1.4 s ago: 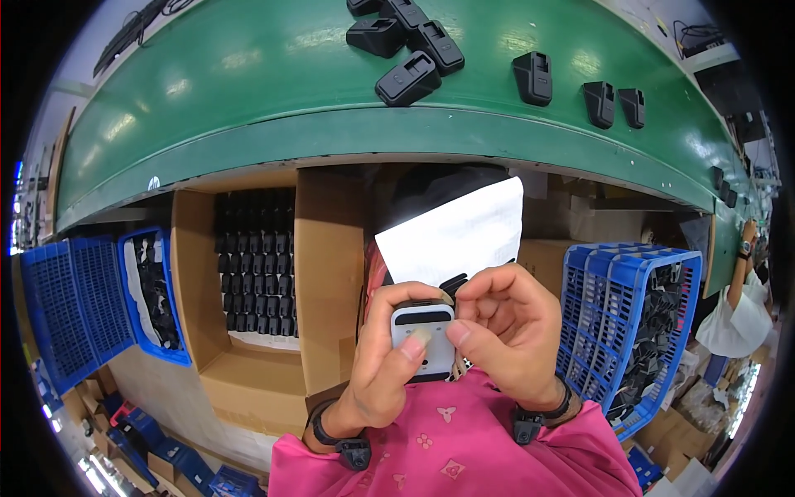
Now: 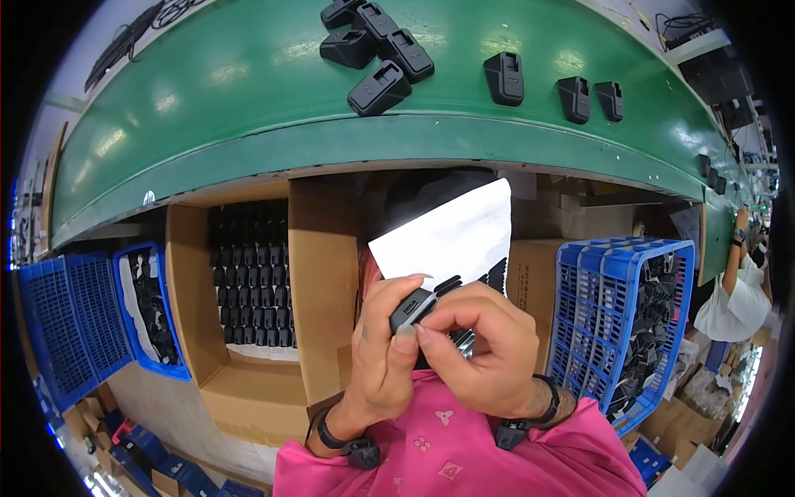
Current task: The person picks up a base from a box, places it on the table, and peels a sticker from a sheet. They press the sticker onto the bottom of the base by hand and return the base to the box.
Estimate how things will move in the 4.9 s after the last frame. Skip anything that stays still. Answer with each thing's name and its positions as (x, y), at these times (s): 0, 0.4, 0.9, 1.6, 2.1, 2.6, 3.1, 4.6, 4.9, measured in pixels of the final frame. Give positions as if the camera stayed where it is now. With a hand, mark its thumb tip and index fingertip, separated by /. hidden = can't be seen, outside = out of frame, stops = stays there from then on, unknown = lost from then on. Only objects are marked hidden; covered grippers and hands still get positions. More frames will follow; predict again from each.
black plastic base with grey underside: (414, 312) (413, 309) (412, 308) (418, 311) (416, 309) (421, 316) (421, 317) (294, 358) (309, 353)
left hand: (410, 333)/(409, 278) (421, 328)/(407, 270) (418, 330)/(413, 275) (424, 335)/(415, 274) (399, 324)/(411, 272) (396, 317)/(418, 273) (394, 312)/(422, 274) (297, 363)/(290, 357) (306, 358)/(303, 353)
right hand: (433, 324)/(439, 309) (442, 310)/(442, 286) (439, 320)/(440, 301) (445, 309)/(446, 296) (447, 314)/(459, 304) (447, 310)/(454, 300) (445, 303)/(455, 295) (614, 136)/(605, 142) (616, 134)/(607, 143)

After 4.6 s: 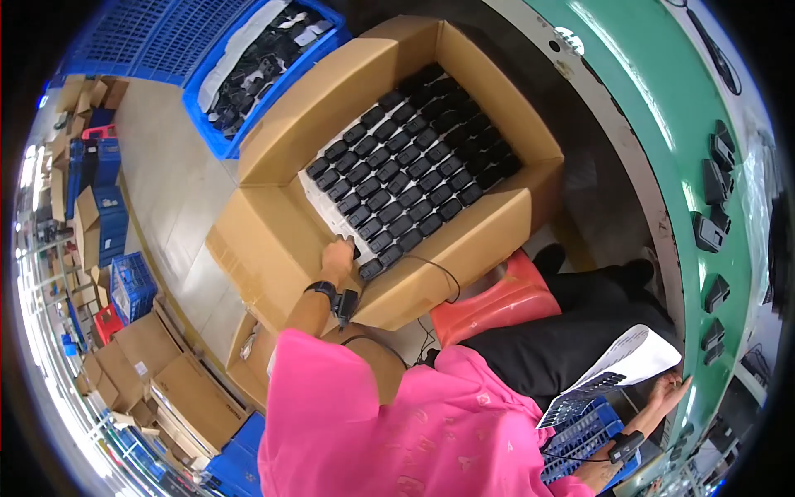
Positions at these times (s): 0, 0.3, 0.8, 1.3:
black plastic base with grey underside: (352, 250) (367, 258) hidden hidden
left hand: (350, 257)/(348, 244) (360, 260)/(361, 252) (365, 255)/(356, 255) (696, 233)/(729, 170)
right hand: (691, 375)/(685, 371) (694, 377)/(687, 374) (686, 380)/(679, 372) (714, 329)/(729, 323)

